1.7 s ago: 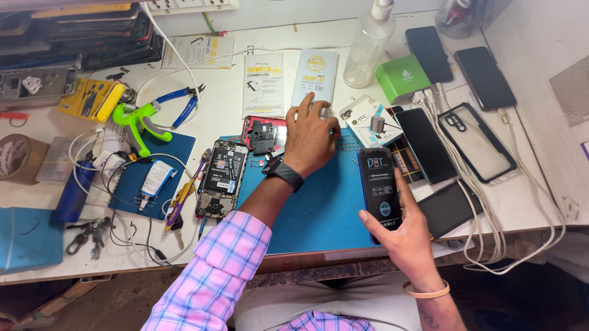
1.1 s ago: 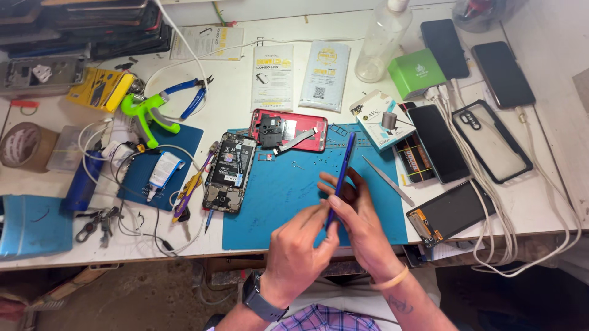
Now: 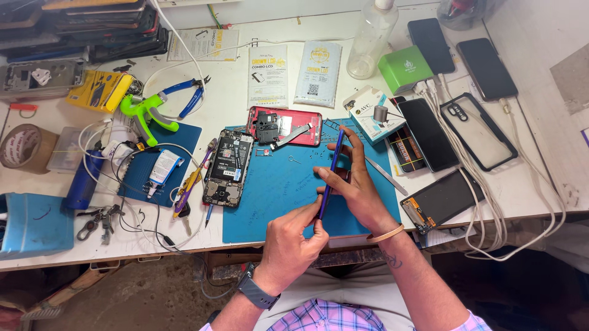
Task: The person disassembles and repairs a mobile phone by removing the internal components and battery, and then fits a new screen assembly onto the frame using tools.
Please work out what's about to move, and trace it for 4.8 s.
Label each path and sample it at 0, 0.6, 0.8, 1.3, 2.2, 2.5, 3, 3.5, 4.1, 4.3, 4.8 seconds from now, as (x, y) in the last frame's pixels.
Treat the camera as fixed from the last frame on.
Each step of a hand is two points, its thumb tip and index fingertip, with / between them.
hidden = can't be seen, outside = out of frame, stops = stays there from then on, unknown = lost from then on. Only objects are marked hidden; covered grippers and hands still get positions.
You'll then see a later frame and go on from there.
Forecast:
smartphone body: (332, 173) (328, 173) (327, 174) (326, 173) (325, 174) (326, 174) (322, 174) (321, 179) (342, 176) (348, 176) (350, 176)
blue phone back cover: (330, 173) (325, 173) (323, 174) (321, 173) (323, 174) (323, 174) (319, 174) (316, 179) (341, 176) (346, 175) (348, 175)
left hand: (319, 222)/(322, 197) (315, 220)/(319, 195) (317, 216)/(321, 187) (312, 218)/(319, 185) (327, 177)/(327, 165) (324, 183)/(328, 162) (318, 184)/(319, 168) (323, 166)/(311, 172) (320, 220)/(329, 184) stops
right hand: (322, 172)/(345, 127) (314, 179)/(338, 129) (324, 163)/(334, 129) (326, 158)/(332, 128) (329, 157)/(331, 127) (333, 155)/(336, 128) (325, 159)/(329, 129) (323, 161)/(327, 129) (357, 149)/(360, 135) (366, 147)/(360, 136) (370, 146)/(361, 140)

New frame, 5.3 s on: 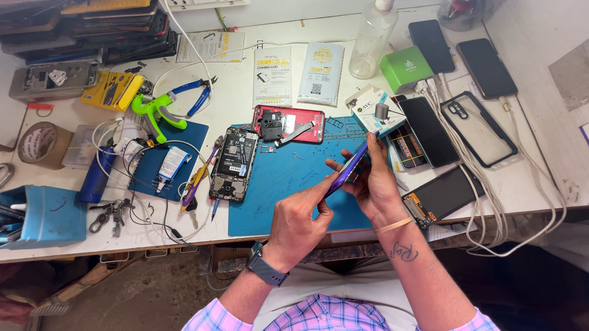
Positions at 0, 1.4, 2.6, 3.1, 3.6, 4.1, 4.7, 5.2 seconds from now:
smartphone body: (352, 169) (322, 143) (324, 148) (328, 147) (329, 147) (335, 147) (327, 157) (334, 148)
blue phone back cover: (349, 167) (319, 143) (322, 147) (327, 146) (328, 146) (334, 145) (322, 157) (331, 146)
left hand: (323, 203)/(336, 171) (313, 166)/(315, 143) (310, 182)/(317, 144) (309, 191)/(316, 155) (308, 188)/(316, 154) (321, 193)/(321, 164) (330, 177)/(321, 128) (307, 177)/(316, 156)
right hand: (374, 136)/(365, 137) (317, 174)/(319, 135) (328, 145)/(333, 120) (338, 131)/(343, 111) (346, 122)/(348, 103) (348, 126)/(347, 104) (333, 182)/(342, 141) (345, 141)/(355, 114)

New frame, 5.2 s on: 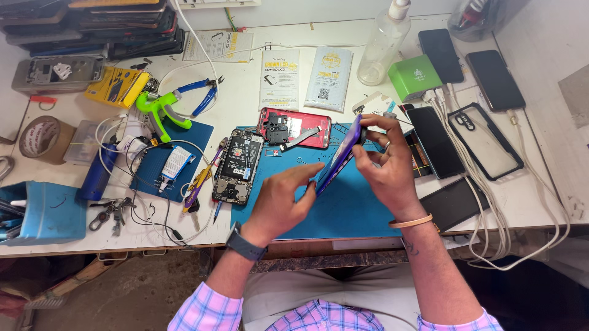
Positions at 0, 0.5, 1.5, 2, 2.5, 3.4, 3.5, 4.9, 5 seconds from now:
smartphone body: (341, 157) (342, 152) (345, 148) (347, 146) (348, 143) (353, 146) (356, 150) (349, 173) (349, 173)
blue phone back cover: (339, 154) (340, 150) (342, 146) (346, 143) (345, 141) (348, 143) (351, 147) (349, 172) (348, 172)
left hand: (313, 185)/(322, 165) (315, 194)/(324, 169) (320, 184)/(328, 160) (321, 180)/(328, 159) (319, 178)/(327, 157) (320, 185)/(331, 156) (324, 190)/(335, 164) (331, 217)/(352, 199) (332, 218)/(353, 200)
right hand: (353, 150)/(365, 124) (347, 145)/(369, 110) (357, 129)/(369, 108) (362, 127)/(371, 110) (362, 124)/(371, 109) (372, 121)/(367, 118) (378, 124)/(356, 129) (359, 141)/(325, 147) (359, 142)/(325, 148)

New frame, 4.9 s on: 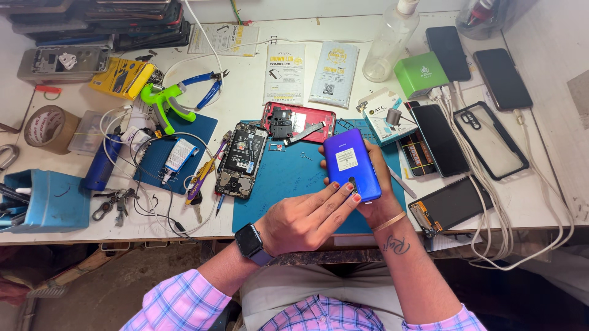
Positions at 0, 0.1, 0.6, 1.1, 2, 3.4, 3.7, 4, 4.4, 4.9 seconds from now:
smartphone body: (352, 167) (352, 167) (356, 162) (347, 169) (334, 180) (329, 195) stops
blue phone back cover: (352, 166) (351, 166) (353, 159) (344, 166) (271, 129) (413, 151) (390, 131) (345, 84) (334, 80) (338, 83)
left hand: (333, 211)/(355, 193) (335, 212)/(356, 194) (351, 201)/(333, 158) (334, 206)/(328, 160) (267, 158)/(278, 138) (297, 195)/(297, 180) (293, 196)/(294, 180) (290, 194)/(290, 178) (279, 194)/(283, 180) (279, 201)/(282, 191)
right hand: (362, 137)/(328, 142) (362, 137)/(328, 143) (386, 142)/(380, 119) (362, 171)/(375, 138) (352, 195)/(363, 161) (435, 150)/(424, 132) (384, 150)/(394, 113) (331, 104)/(366, 66) (318, 98)/(342, 62) outside/(314, 313)

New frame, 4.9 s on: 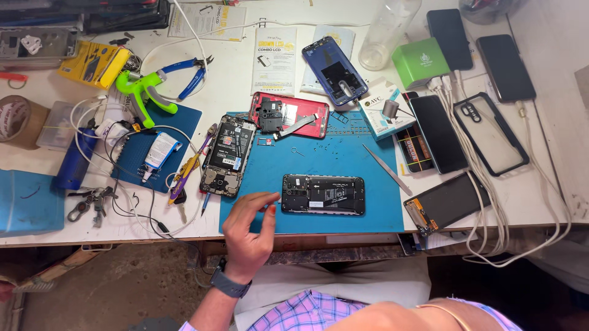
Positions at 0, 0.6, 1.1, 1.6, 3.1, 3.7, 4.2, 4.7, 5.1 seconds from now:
smartphone body: (323, 195) (320, 200) (316, 194) (317, 193) (326, 185) (338, 189) (337, 198) stops
thin blue screwdriver: (205, 202) (205, 202) (204, 208) (209, 188) (330, 162) hidden hidden hidden hidden
opened black phone with exposed battery and silver board: (228, 156) (228, 156) (228, 156) (238, 164) stops
left hand: (271, 205)/(274, 194) (185, 200)/(181, 200) (208, 209)/(197, 208) (208, 202)/(199, 201) (333, 172)/(326, 140) (343, 177)/(350, 167) (349, 175)/(357, 166) (367, 159)/(375, 139) (364, 162)/(379, 130)
right hand: outside (347, 223)/(356, 174) (340, 220)/(358, 163) (338, 217)/(360, 162) (342, 218)/(363, 166) (342, 219)/(364, 170) (347, 179)/(356, 167) (348, 174)/(348, 163) (430, 172)/(386, 158)

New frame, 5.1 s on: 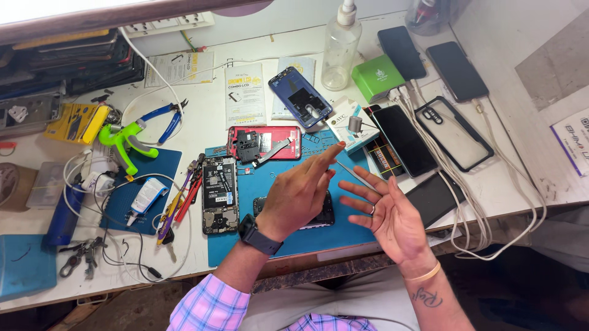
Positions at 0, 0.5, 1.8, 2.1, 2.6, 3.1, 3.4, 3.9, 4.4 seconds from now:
thin blue screwdriver: hidden hidden hidden hidden (302, 176) (310, 192) (317, 192) hidden hidden
left hand: (332, 174)/(338, 143) (335, 180)/(330, 157) (333, 181)/(330, 158) (331, 182)/(326, 157) (319, 177)/(296, 150) (323, 196)/(313, 168) (324, 200)/(324, 170) (322, 205)/(335, 176) (326, 204)/(346, 180)
right hand: (398, 174)/(358, 166) (341, 200)/(336, 190) (336, 196)/(333, 189) (335, 197)/(332, 190) (331, 200)/(332, 190) (333, 196)/(330, 188) (325, 195)/(327, 188) (322, 174)/(327, 169) (311, 131)/(315, 128)

